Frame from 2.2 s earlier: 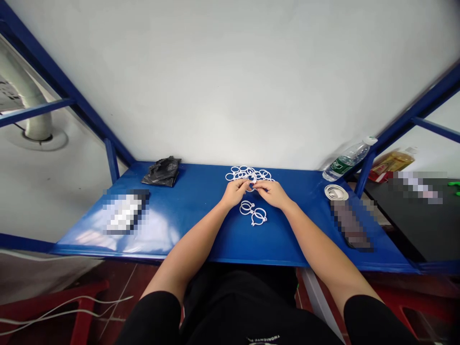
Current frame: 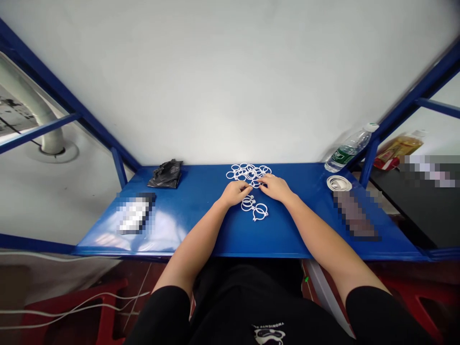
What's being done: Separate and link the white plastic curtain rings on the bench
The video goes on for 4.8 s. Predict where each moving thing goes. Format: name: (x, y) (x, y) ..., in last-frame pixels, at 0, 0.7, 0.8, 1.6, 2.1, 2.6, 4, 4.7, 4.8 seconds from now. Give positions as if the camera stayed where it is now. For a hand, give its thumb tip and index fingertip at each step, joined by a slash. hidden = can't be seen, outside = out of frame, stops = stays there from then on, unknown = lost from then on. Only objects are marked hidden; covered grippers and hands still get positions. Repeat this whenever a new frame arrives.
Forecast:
white plastic curtain ring: (257, 183) (252, 183) (252, 183) (249, 185) (251, 185) (254, 186) (250, 194) stops
white plastic curtain ring: hidden hidden hidden hidden hidden (266, 188) (252, 184) stops
left hand: (251, 188)/(250, 192) (249, 184)/(253, 180) (249, 184)/(252, 181) (243, 185)/(249, 187) (250, 190)/(254, 182) (259, 195)/(256, 190) (251, 184)/(249, 188) stops
right hand: (260, 186)/(257, 183) (255, 183)/(253, 184) (255, 183)/(253, 185) (251, 188)/(250, 190) (255, 186)/(250, 186) (269, 182)/(266, 180) (256, 186)/(251, 184) (257, 186)/(255, 189) (257, 186)/(254, 189)

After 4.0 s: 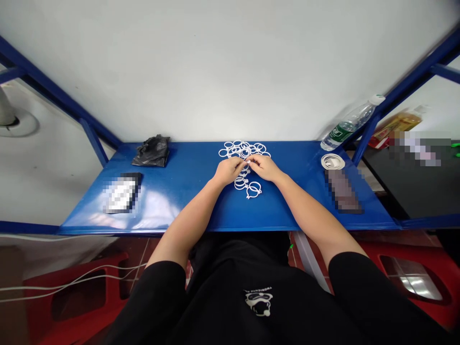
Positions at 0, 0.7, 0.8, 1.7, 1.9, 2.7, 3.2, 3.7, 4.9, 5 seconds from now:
white plastic curtain ring: (247, 162) (247, 162) (247, 162) (247, 162) (247, 163) (244, 177) stops
white plastic curtain ring: hidden hidden hidden hidden (259, 157) (250, 160) (245, 159) (247, 160) (249, 172) (249, 173)
left hand: (245, 162)/(243, 166) (247, 162)/(245, 166) (247, 163)/(245, 166) (239, 158)/(243, 155) (244, 166)/(246, 165) (251, 167)/(252, 168) (242, 158)/(244, 151) (243, 162)/(247, 158) (244, 169)/(247, 172) (249, 169)/(248, 173)
right hand: (250, 163)/(245, 162) (251, 164)/(249, 167) (251, 163)/(248, 167) (255, 157)/(252, 154) (268, 151)/(265, 150) (255, 161)/(251, 158) (250, 160)/(245, 154) (250, 159)/(249, 157) (251, 166)/(246, 162) (250, 166)/(248, 165)

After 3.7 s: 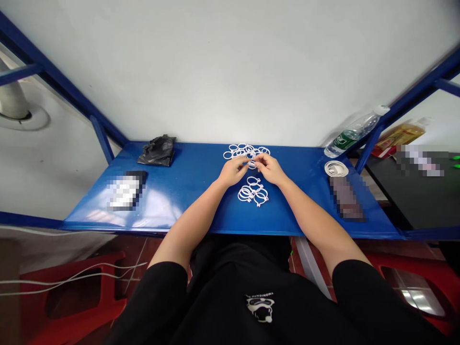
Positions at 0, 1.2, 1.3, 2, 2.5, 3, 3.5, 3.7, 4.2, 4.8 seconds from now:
white plastic curtain ring: (252, 164) (253, 175) (253, 176) (257, 178) stops
left hand: (248, 165)/(251, 162) (248, 173)/(251, 175) (254, 173)/(252, 176) (257, 176)/(263, 165) (247, 164)/(249, 160) (248, 166)/(252, 163) (246, 167)/(253, 163) (245, 167)/(253, 163) stops

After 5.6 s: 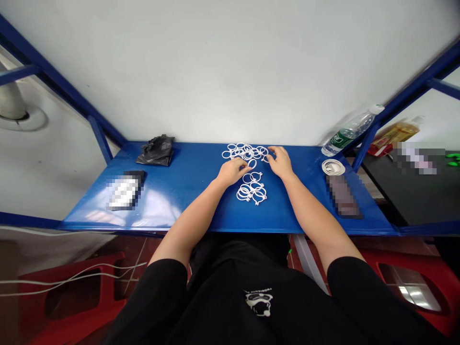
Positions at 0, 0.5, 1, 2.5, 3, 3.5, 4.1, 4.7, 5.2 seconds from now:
white plastic curtain ring: (252, 164) (251, 167) (253, 175) (253, 176) hidden hidden hidden hidden hidden
white plastic curtain ring: hidden (264, 156) (265, 157) (258, 160) (256, 166) (254, 161) (253, 166) stops
left hand: (250, 167)/(246, 168) (247, 166)/(248, 167) (251, 169)/(248, 174) (233, 161)/(234, 154) (240, 156)/(242, 156) (250, 165)/(255, 168) (251, 165)/(252, 163) (253, 166)/(254, 164) (237, 164)/(238, 158)
right hand: (268, 155)/(267, 148) (263, 160)/(260, 154) (265, 158)/(262, 156) (261, 164)/(257, 159) (258, 161)/(257, 158) (257, 159)/(255, 162) (257, 165)/(254, 166) (260, 164)/(255, 167) (259, 162)/(253, 159)

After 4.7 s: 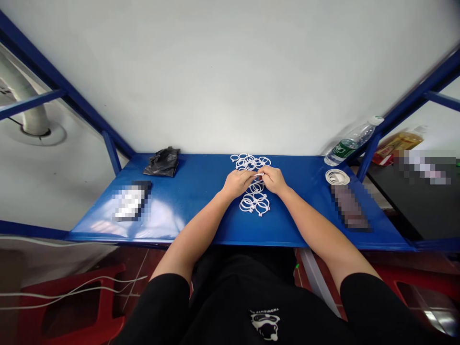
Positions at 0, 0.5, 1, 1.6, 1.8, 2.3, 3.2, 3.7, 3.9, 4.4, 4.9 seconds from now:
white plastic curtain ring: hidden (244, 171) (245, 171) (252, 176) (251, 176) (251, 178) (246, 180) (247, 184) (245, 188) stops
left hand: (255, 176)/(256, 175) (240, 174)/(241, 168) (240, 172)/(240, 173) (249, 175)/(253, 172) (247, 173)/(253, 169) (247, 177)/(251, 176) (241, 174)/(248, 174) (251, 181)/(253, 181) (247, 174)/(248, 172) (241, 173)/(239, 174) (242, 169)/(240, 162)
right hand: (263, 175)/(257, 178) (262, 172)/(256, 169) (256, 177)/(251, 177) (256, 174)/(252, 175) (255, 174)/(254, 175) (252, 178)/(252, 180) (268, 167)/(264, 160) (264, 172)/(262, 164) (265, 173)/(261, 165) (268, 168)/(264, 165) (269, 167)/(264, 166)

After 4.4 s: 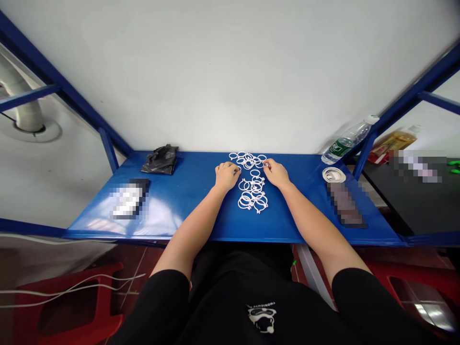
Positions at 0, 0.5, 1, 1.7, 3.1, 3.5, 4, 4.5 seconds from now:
left hand: (239, 171)/(237, 172) (240, 167)/(238, 160) (233, 167)/(240, 160) (232, 168)/(240, 160) (234, 164)/(239, 159) (236, 164)/(237, 158) (240, 168)/(241, 165) (238, 168)/(242, 166)

